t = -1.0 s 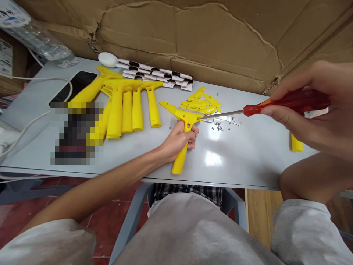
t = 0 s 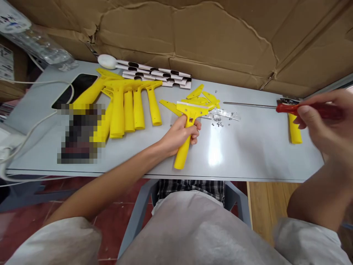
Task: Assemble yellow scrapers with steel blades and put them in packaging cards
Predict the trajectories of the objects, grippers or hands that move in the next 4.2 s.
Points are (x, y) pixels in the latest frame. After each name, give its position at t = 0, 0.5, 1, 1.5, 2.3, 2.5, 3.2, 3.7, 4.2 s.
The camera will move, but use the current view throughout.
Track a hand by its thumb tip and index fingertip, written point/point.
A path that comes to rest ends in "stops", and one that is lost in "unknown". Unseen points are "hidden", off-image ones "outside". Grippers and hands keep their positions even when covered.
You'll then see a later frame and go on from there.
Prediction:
yellow scraper: (187, 133) (196, 137) (197, 144) (200, 140) (201, 145) stops
red-handled screwdriver: (281, 108) (268, 133) (265, 132) (265, 131) (261, 127) (261, 129) (252, 123) stops
left hand: (200, 134)/(195, 123) (200, 133)/(204, 119) (201, 132)/(197, 128) (186, 140)/(185, 131) (199, 164)/(208, 155) (200, 166)/(208, 155) (202, 169)/(208, 156) (203, 173)/(209, 156) (202, 170)/(207, 156)
right hand: (299, 111)/(299, 105) (263, 139)/(260, 136) (257, 136)/(251, 131) (257, 140)/(254, 132) (256, 140)/(257, 133) (253, 136)/(250, 133) (234, 125)/(232, 127) (208, 125)/(207, 125) (210, 128)/(207, 128)

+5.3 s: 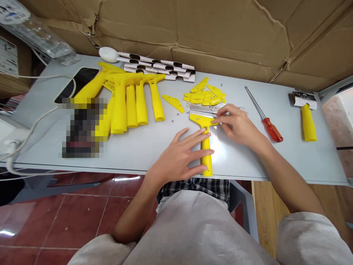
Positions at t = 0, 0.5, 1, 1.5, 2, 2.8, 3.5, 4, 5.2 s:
yellow scraper: (206, 141) (206, 141) (206, 141) (206, 141) (206, 141) (206, 141) (206, 141) (207, 141) (197, 133)
left hand: (207, 166)/(213, 154) (207, 167)/(213, 154) (206, 167)/(212, 153) (206, 166)/(212, 153) (206, 166)/(212, 153) (206, 165)/(212, 153) (190, 132)/(192, 121) (208, 135)/(203, 114) (199, 136)/(205, 123)
right hand: (224, 121)/(212, 124) (222, 122)/(211, 122) (222, 122)/(213, 122) (222, 122)/(211, 123) (221, 122)/(211, 122) (224, 120)/(214, 119) (239, 111)/(230, 108) (239, 111)/(231, 108) (235, 117)/(227, 115)

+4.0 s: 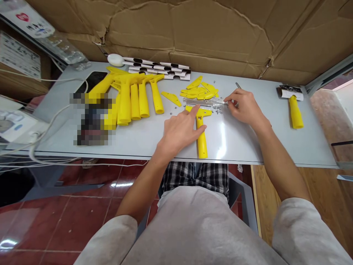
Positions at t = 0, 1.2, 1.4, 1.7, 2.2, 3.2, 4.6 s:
yellow scraper: (201, 130) (192, 123) (191, 124) (191, 124) (190, 124) (196, 114) (195, 118)
left hand: (202, 124)/(197, 106) (194, 125)/(200, 115) (194, 125)/(200, 115) (193, 125)/(199, 116) (194, 120)/(199, 108) (201, 107)/(198, 93) (202, 110)/(201, 100)
right hand: (230, 103)/(223, 102) (227, 109)/(220, 108) (225, 110)/(219, 110) (224, 110)/(218, 110) (225, 108)/(218, 109) (219, 112)/(216, 114) (200, 96)/(204, 100)

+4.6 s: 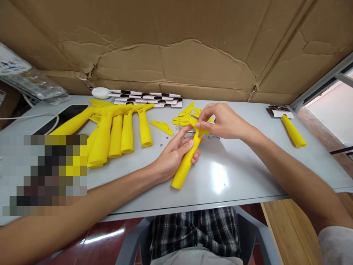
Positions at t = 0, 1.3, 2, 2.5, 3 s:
red-handled screwdriver: (252, 129) (252, 129) (252, 129) (255, 118) (263, 85)
right hand: (195, 123)/(200, 127) (193, 124)/(201, 128) (242, 131)/(255, 127) (258, 123)/(256, 115) (269, 97)/(294, 83)

